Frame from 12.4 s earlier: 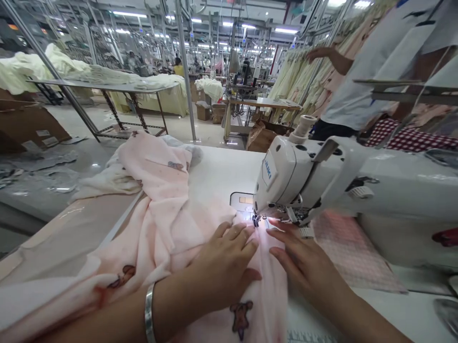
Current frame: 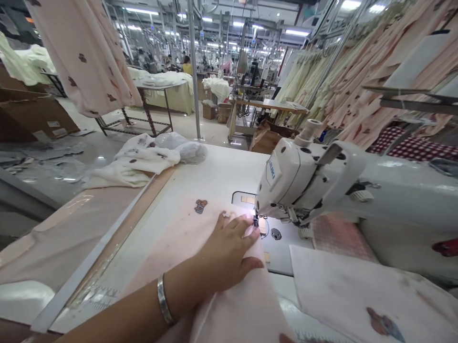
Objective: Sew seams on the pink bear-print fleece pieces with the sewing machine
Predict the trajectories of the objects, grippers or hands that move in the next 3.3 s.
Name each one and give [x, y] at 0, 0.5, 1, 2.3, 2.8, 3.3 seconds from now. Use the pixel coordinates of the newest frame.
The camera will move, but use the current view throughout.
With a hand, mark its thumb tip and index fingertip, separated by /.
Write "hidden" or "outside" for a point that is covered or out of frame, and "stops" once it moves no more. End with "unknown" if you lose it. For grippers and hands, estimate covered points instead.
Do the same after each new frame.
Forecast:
pink bear-print fleece garment: [204, 276] [193, 286] [205, 271] [202, 302] outside outside
left hand: [265, 261]/[262, 232] [265, 292]/[260, 258] [250, 267]/[256, 238] [221, 192]/[237, 190] [171, 311]/outside unknown

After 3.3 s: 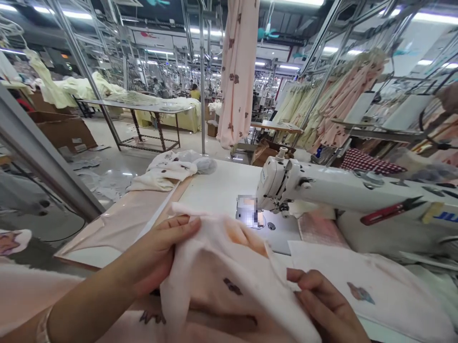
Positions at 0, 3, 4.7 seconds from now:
pink bear-print fleece garment: [229, 281] [212, 250] [226, 235]
left hand: [207, 224]/[212, 229] [255, 239]/[251, 232] [255, 243]/[258, 225]

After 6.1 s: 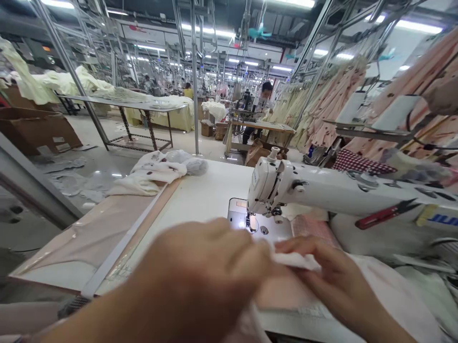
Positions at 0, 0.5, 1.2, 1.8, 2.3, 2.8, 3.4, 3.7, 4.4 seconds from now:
pink bear-print fleece garment: [250, 310] [208, 274] [200, 253] [197, 258] [194, 250] [197, 235] [199, 229] [197, 226] [166, 229]
right hand: [290, 253]/[287, 256] [250, 301]/[265, 239] [250, 282]/[241, 280] [249, 294]/[236, 281] [257, 283]/[242, 281] [256, 265]/[247, 266] [255, 239]/[247, 239] [249, 233]/[244, 228] [218, 230]/[211, 215]

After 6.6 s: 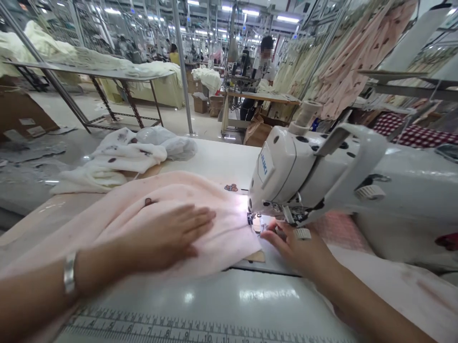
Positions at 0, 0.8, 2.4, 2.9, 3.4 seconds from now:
pink bear-print fleece garment: [154, 233] [191, 272] hidden hidden hidden
left hand: [206, 258]/[219, 234] [253, 273]/[254, 247] unknown

